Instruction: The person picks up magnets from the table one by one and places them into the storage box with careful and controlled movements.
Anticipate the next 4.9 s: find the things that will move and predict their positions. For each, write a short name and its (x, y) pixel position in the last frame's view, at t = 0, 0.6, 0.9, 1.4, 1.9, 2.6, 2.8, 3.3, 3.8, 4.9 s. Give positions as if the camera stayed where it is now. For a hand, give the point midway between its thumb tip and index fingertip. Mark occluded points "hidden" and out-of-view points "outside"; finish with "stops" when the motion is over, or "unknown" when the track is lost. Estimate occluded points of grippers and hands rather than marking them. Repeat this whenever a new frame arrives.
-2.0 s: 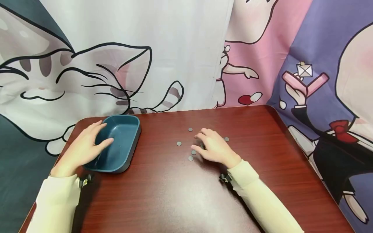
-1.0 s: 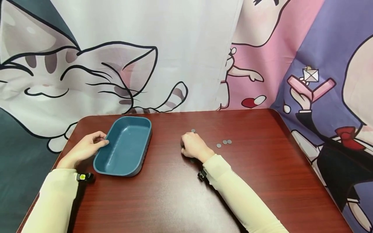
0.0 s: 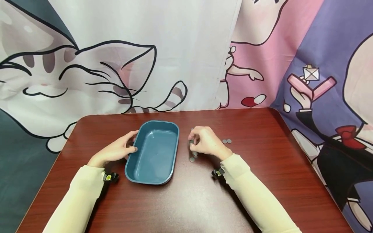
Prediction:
teal plastic storage box: (153, 152) (162, 156) stops
small gray disc magnet: (191, 142) (167, 133) (156, 134) hidden hidden hidden hidden hidden hidden (157, 145)
left hand: (138, 140) (145, 141) (144, 141) (145, 142) stops
right hand: (190, 143) (164, 134) (154, 135) (154, 143) (153, 146) (154, 147) (153, 148) (151, 148) (145, 147) (220, 139)

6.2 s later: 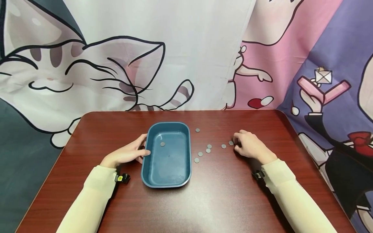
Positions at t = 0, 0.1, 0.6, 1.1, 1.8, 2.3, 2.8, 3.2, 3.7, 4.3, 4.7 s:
small gray disc magnet: hidden hidden (239, 145) (224, 142) (181, 136) (160, 146) hidden hidden hidden hidden hidden
right hand: (237, 146) (238, 147) (239, 150) (225, 144) (180, 138) (159, 147) (156, 157) (157, 159) (158, 160) (158, 160) (155, 158)

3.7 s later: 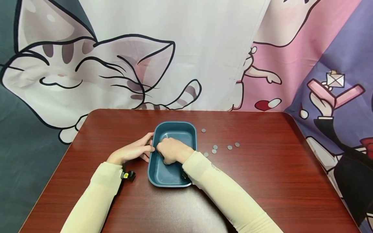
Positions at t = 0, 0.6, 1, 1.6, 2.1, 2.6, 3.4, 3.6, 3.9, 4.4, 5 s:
right hand: (164, 159) (164, 159) (161, 157) (158, 152) (171, 144) (210, 138) (236, 145) (237, 145) (238, 145) (238, 146) (233, 141)

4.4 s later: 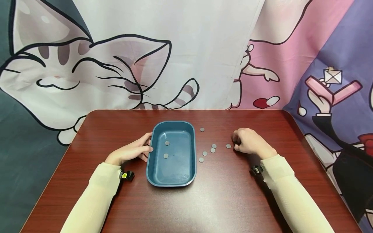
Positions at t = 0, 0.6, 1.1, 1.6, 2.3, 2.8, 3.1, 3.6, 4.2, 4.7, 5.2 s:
small gray disc magnet: hidden (231, 138) (214, 135) (188, 132) (168, 139) hidden hidden hidden hidden hidden hidden
right hand: (236, 144) (231, 140) (213, 136) (187, 134) (167, 141) (169, 142) (171, 143) (174, 144) (174, 144) (172, 144) (169, 141)

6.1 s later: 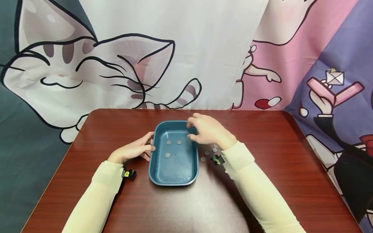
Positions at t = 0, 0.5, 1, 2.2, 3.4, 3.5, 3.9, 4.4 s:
small gray disc magnet: hidden hidden hidden hidden (211, 139) (207, 138) (188, 136) (171, 141)
right hand: (188, 133) (215, 135) (228, 142) (234, 149) (212, 140) (208, 140) (189, 137) (172, 142)

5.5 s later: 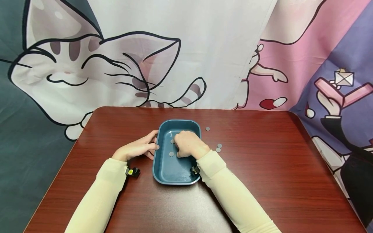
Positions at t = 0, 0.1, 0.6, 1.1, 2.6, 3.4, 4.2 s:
right hand: (179, 152) (179, 152) (180, 151) (180, 151) (188, 139) (218, 146) (226, 152)

